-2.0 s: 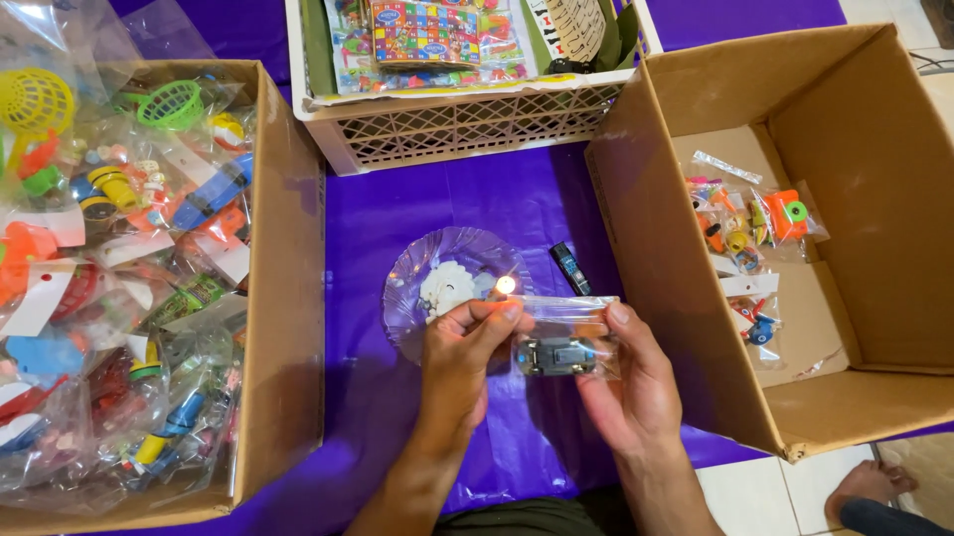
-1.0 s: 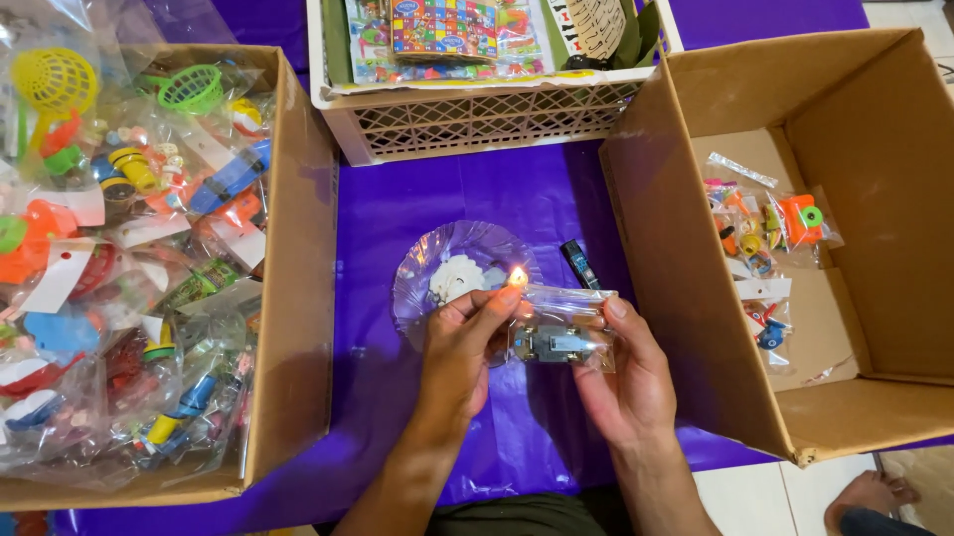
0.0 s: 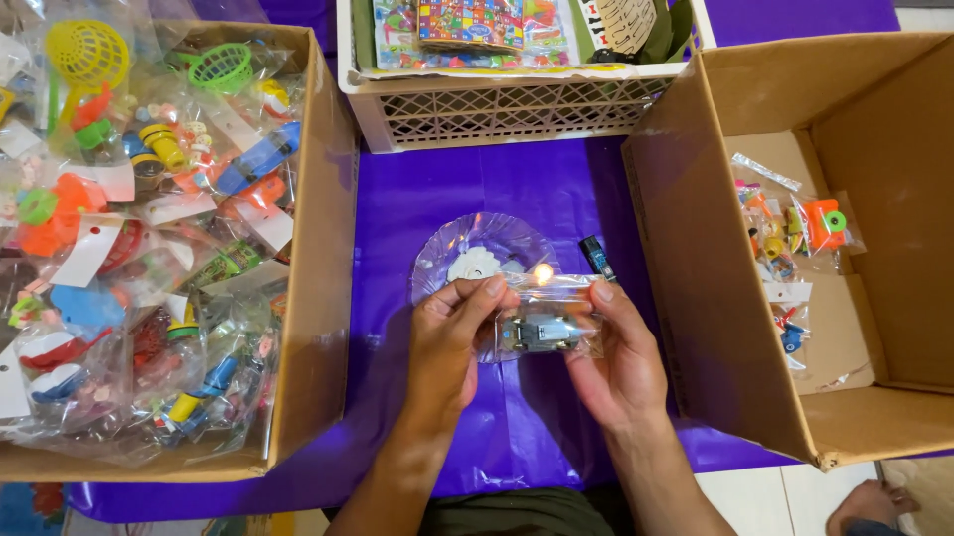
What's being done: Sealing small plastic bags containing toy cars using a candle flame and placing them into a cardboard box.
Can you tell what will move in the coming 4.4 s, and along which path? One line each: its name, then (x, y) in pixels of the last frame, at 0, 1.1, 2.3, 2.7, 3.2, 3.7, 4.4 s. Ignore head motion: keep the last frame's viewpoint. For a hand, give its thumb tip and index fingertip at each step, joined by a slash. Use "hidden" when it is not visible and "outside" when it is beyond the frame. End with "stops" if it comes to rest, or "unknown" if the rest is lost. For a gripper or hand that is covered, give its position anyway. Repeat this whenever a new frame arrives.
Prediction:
clear plastic bag with blue toy car: (543, 323) (514, 396) (546, 421) (547, 425) (521, 375) (509, 341) (492, 328)
left hand: (503, 282)/(505, 290) (476, 370)/(473, 370) (525, 394)/(519, 397) (539, 403)/(534, 410) (484, 341)/(490, 346) (475, 313)/(474, 313) (449, 295)/(449, 296)
right hand: (596, 287)/(599, 304) (579, 386)/(585, 355) (555, 407)/(547, 392) (546, 417)/(540, 386) (568, 368)/(566, 333) (565, 309)/(568, 311) (544, 284)/(548, 296)

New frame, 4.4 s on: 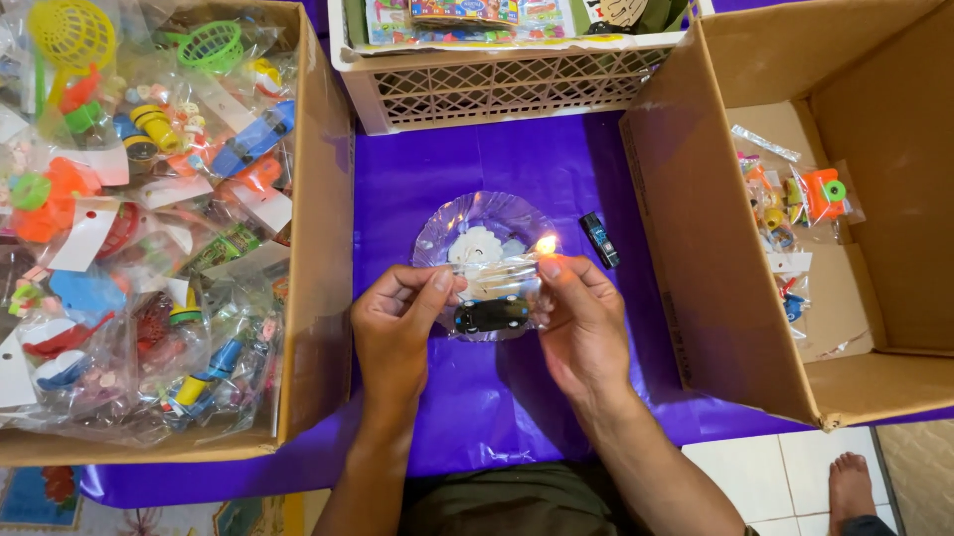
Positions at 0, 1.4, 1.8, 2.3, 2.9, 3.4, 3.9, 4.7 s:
clear plastic bag with blue toy car: (493, 304) (518, 293) (529, 291) (536, 322) (538, 349) (531, 355) (520, 345) (525, 338)
left hand: (450, 272)/(450, 273) (475, 263)/(476, 259) (488, 261)/(487, 259) (508, 296)/(501, 296) (507, 325)/(502, 329) (496, 331)/(491, 337) (486, 319)/(482, 326) (490, 321)/(488, 324)
right hand: (544, 258)/(549, 270) (573, 253)/(572, 257) (581, 253)/(579, 255) (599, 320)/(587, 282) (573, 341)/(581, 269) (586, 332)/(583, 330) (605, 320)/(586, 287) (582, 327)/(601, 325)

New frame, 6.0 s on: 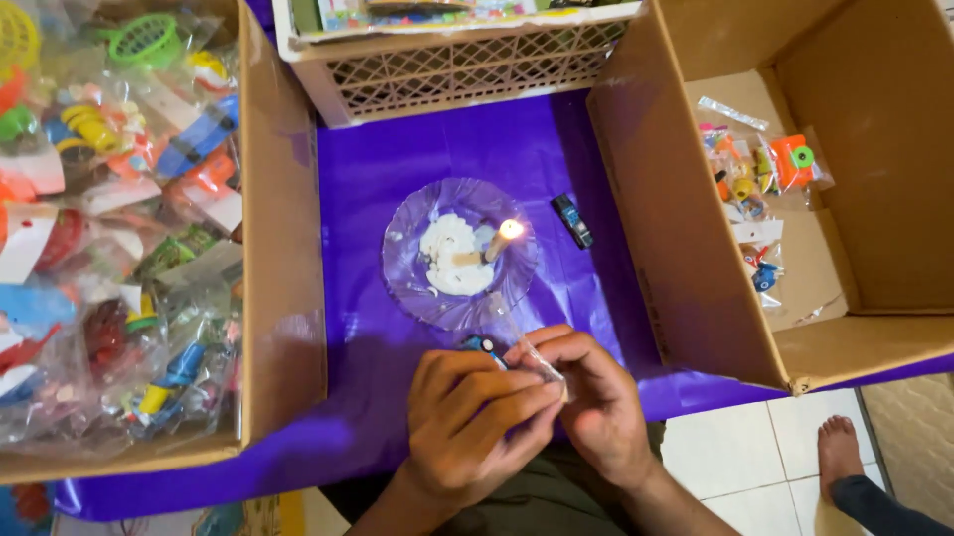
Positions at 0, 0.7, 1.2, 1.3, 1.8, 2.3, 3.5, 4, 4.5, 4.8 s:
clear plastic bag with blue toy car: (496, 350) (529, 381) (524, 362) (522, 360) (494, 329) (486, 309) (480, 299) (485, 294) (494, 287) (502, 283)
left hand: (556, 383)/(551, 390) (483, 362)/(478, 336) (480, 324)/(476, 307) (471, 315)/(469, 316) (436, 298)/(437, 300) (428, 287)/(424, 283) (416, 285)/(421, 281) (423, 278)/(425, 271) (433, 271)/(434, 265) (441, 266)/(442, 259)
right hand: (592, 427)/(532, 367) (594, 350)/(555, 361) (571, 318)/(537, 342) (564, 319)/(533, 338) (537, 299)/(533, 294) (537, 272)/(534, 274) (515, 251)/(513, 258) (521, 242)/(519, 248) (531, 234)/(529, 242) (543, 232)/(538, 240)

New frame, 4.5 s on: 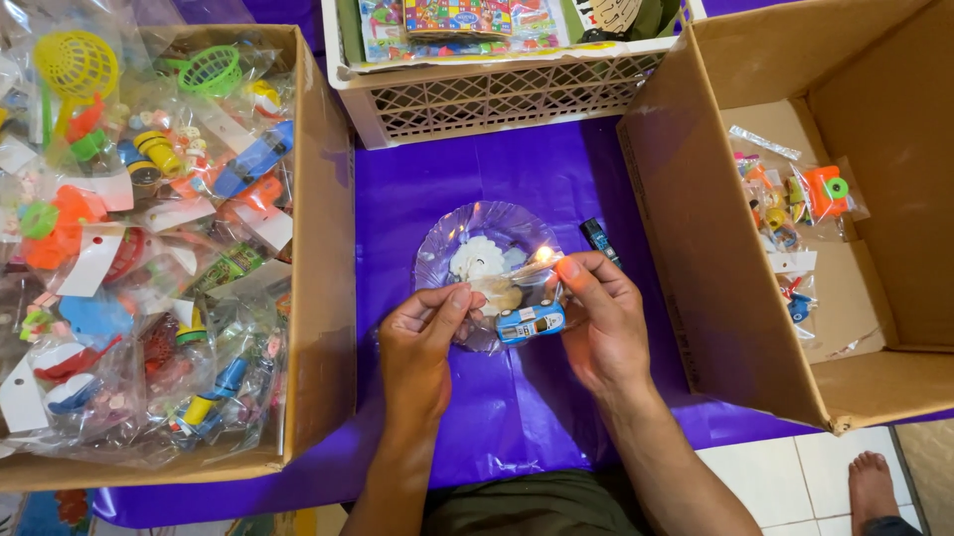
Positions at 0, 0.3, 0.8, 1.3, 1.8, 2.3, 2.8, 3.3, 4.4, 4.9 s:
clear plastic bag with blue toy car: (526, 310) (535, 306) (531, 308) (513, 337) (523, 371) (541, 381) (540, 339) (547, 318) (532, 307) (517, 312)
left hand: (466, 292)/(467, 286) (475, 287)/(475, 281) (469, 284)/(474, 282) (455, 312)/(457, 306) (476, 343)/(476, 340) (494, 341)/(497, 343) (498, 303)/(501, 300) (501, 278)/(500, 272) (475, 267)/(476, 266) (461, 277)/(465, 279)
right hand: (565, 260)/(562, 267) (577, 257)/(571, 265) (578, 262)/(571, 270) (580, 314)/(571, 295) (571, 371)/(573, 310) (587, 371)/(578, 316) (570, 313)/(557, 309) (581, 291)/(570, 286) (561, 266)/(557, 276) (566, 280)/(560, 284)

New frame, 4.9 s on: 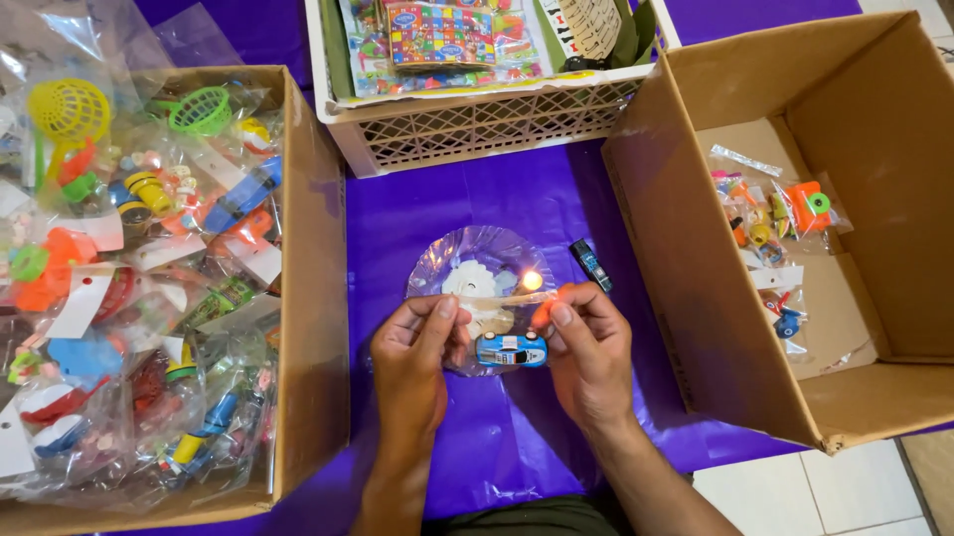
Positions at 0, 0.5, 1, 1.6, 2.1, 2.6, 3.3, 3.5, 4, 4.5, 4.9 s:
clear plastic bag with blue toy car: (508, 337) (505, 333) (497, 333) (510, 328) (525, 323) (541, 321) (560, 320) (564, 323) (581, 332) (579, 330) (569, 330)
left hand: (452, 302)/(457, 304) (453, 311)/(449, 303) (444, 309)/(444, 306) (457, 305)/(454, 301) (470, 300)/(467, 297) (488, 295)/(484, 291) (511, 291)/(505, 286) (517, 289)/(505, 285) (534, 302)/(493, 329) (530, 296)/(481, 327) (518, 295)/(472, 325)
right hand: (556, 304)/(551, 307) (544, 300)/(547, 309) (536, 297)/(537, 311) (550, 290)/(552, 304) (568, 284)/(566, 293) (587, 283)/(583, 294) (609, 288)/(604, 297) (615, 290)/(610, 299) (630, 298)/(626, 304) (630, 295)/(623, 300) (623, 298)/(617, 305)

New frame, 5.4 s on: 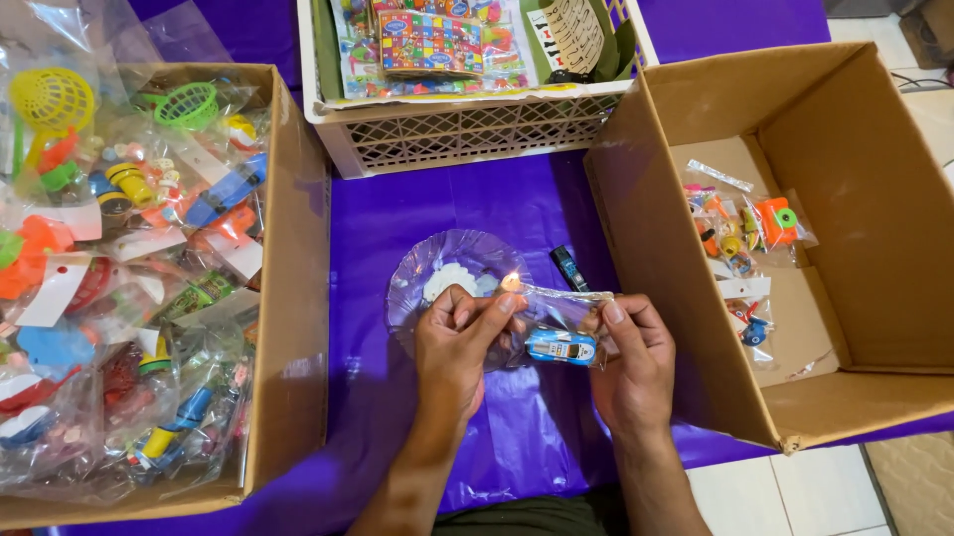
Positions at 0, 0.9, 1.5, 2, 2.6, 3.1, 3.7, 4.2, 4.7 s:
clear plastic bag with blue toy car: (560, 332) (530, 332) (504, 367) (506, 372) (503, 374) (503, 385) (522, 397) (515, 392) (531, 392)
left hand: (512, 295)/(465, 323) (480, 302)/(445, 308) (463, 340)/(432, 279) (453, 353)/(437, 281) (473, 353)/(470, 320) (496, 368)/(495, 359) (516, 377)/(517, 372) (503, 375)/(500, 369) (452, 351)/(459, 354)
right hand: (613, 303)/(606, 307) (581, 301)/(576, 308) (557, 342)/(553, 346) (559, 347)/(558, 347) (553, 357)/(551, 355) (536, 376)/(520, 346) (538, 390)/(532, 366) (534, 375)/(532, 375) (559, 364)/(562, 378)

